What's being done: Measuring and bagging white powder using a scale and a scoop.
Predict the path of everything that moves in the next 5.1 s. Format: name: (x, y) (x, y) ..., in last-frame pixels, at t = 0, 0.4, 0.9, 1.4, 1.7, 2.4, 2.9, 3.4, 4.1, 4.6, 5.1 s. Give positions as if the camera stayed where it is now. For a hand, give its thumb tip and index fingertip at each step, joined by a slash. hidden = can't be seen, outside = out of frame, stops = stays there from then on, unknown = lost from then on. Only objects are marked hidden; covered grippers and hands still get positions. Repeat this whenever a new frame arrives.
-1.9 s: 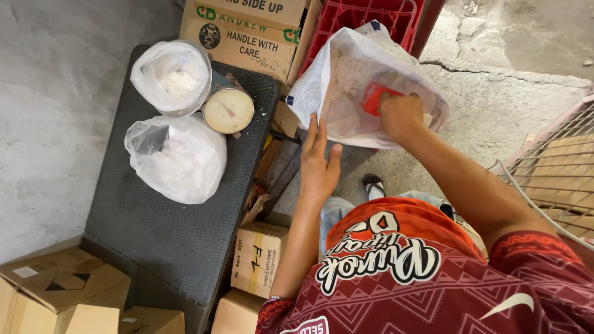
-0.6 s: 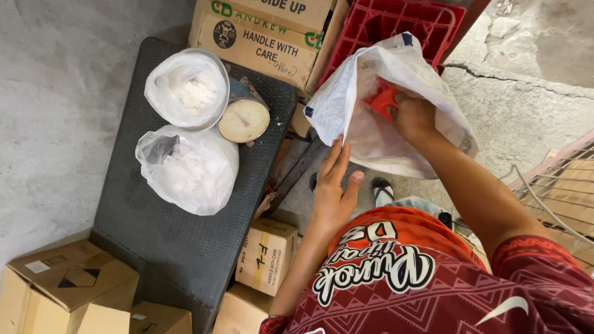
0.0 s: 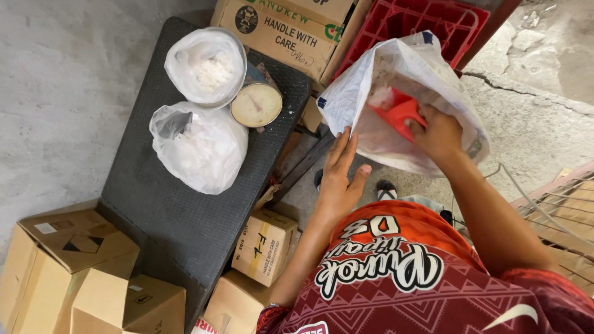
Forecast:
red plastic scoop: (399, 113) (409, 146) (389, 169) (246, 127) (169, 101) (156, 77) (163, 85) (208, 92) (415, 144) (397, 129) (394, 117)
left hand: (369, 167)/(354, 134) (358, 161)/(344, 129) (303, 159)/(287, 129) (184, 149)/(159, 136) (159, 130)/(136, 119) (160, 117)/(152, 103) (153, 130)/(138, 116) (156, 139)/(132, 123) (317, 149)/(318, 128) (352, 156)/(344, 128) (353, 158)/(345, 129)
right hand: (407, 123)/(417, 115) (425, 165)/(440, 162) (413, 193)/(424, 188) (268, 142)/(280, 136) (184, 110)/(193, 100) (168, 81)/(168, 72) (177, 90)/(182, 79) (227, 99)/(234, 99) (444, 167)/(447, 167) (403, 143)/(416, 138) (399, 131)/(406, 123)

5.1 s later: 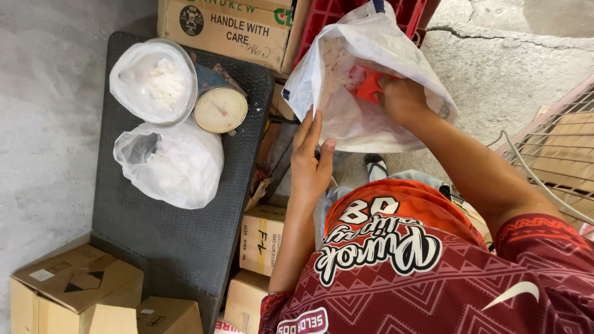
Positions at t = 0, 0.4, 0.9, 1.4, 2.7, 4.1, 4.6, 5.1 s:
red plastic scoop: (368, 84) (363, 80) (347, 81) (355, 88) (254, 116) (104, 101) (108, 89) (193, 84)
left hand: (332, 139)/(317, 111) (333, 138)/(321, 111) (337, 140)/(327, 113) (327, 140)/(318, 114) (188, 155)/(162, 141) (133, 138)/(114, 126) (127, 143)/(106, 131) (195, 155)/(178, 137)
right hand: (377, 98)/(382, 88) (373, 92)/(376, 78) (354, 90)/(361, 81) (364, 95)/(371, 87) (282, 125)/(295, 125) (127, 108)/(128, 106) (129, 94)/(125, 84) (218, 92)/(230, 89)

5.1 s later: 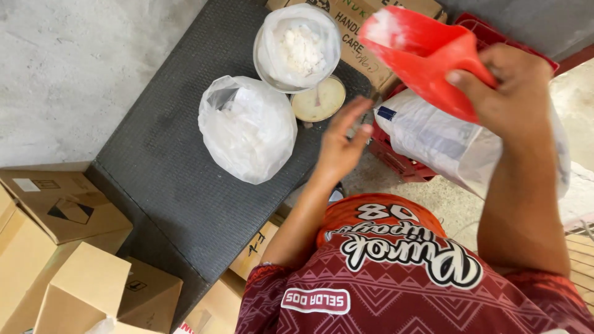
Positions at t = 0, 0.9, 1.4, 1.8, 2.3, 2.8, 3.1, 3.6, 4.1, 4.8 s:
red plastic scoop: (427, 60) (505, 143) (487, 108) (490, 109) (552, 163) (475, 127) (369, 63) (344, 35) (470, 79) (494, 149)
left hand: (367, 125)/(364, 100) (490, 171)/(501, 142) (490, 171)/(491, 137) (494, 171)/(493, 140) (494, 163)/(501, 133) (404, 128)/(400, 101) (312, 84)/(295, 62) (301, 89)/(286, 67) (420, 133)/(417, 104) (487, 185)/(486, 153)
right hand: (453, 79)/(467, 82) (518, 155)/(529, 148) (496, 121)/(503, 114) (498, 123)/(508, 116) (571, 191)/(582, 194) (506, 155)/(521, 156) (387, 79)/(402, 71) (364, 49)/(376, 40) (498, 104)/(503, 104) (515, 162)/(526, 151)

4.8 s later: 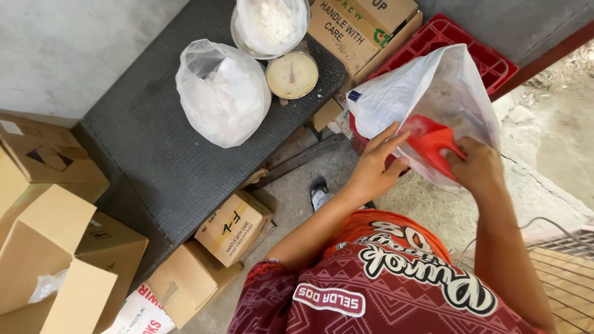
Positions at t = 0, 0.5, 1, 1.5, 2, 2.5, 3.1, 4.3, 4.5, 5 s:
red plastic scoop: (432, 143) (431, 125) (431, 125) (431, 125) hidden hidden hidden hidden hidden hidden
small plastic bag of white powder: (271, 21) (271, 21) (271, 21) (271, 21) (285, 25) outside outside (250, 1) (237, 11) outside
left hand: (406, 161)/(407, 132) (328, 192)/(320, 170) (237, 229)/(226, 210) (215, 198)/(205, 182) (258, 58)/(249, 40) (246, 13)/outside outside outside outside outside
right hand: (446, 154)/(456, 146) (378, 185)/(382, 174) (270, 215)/(268, 204) (267, 110)/(268, 98) outside outside outside outside outside outside

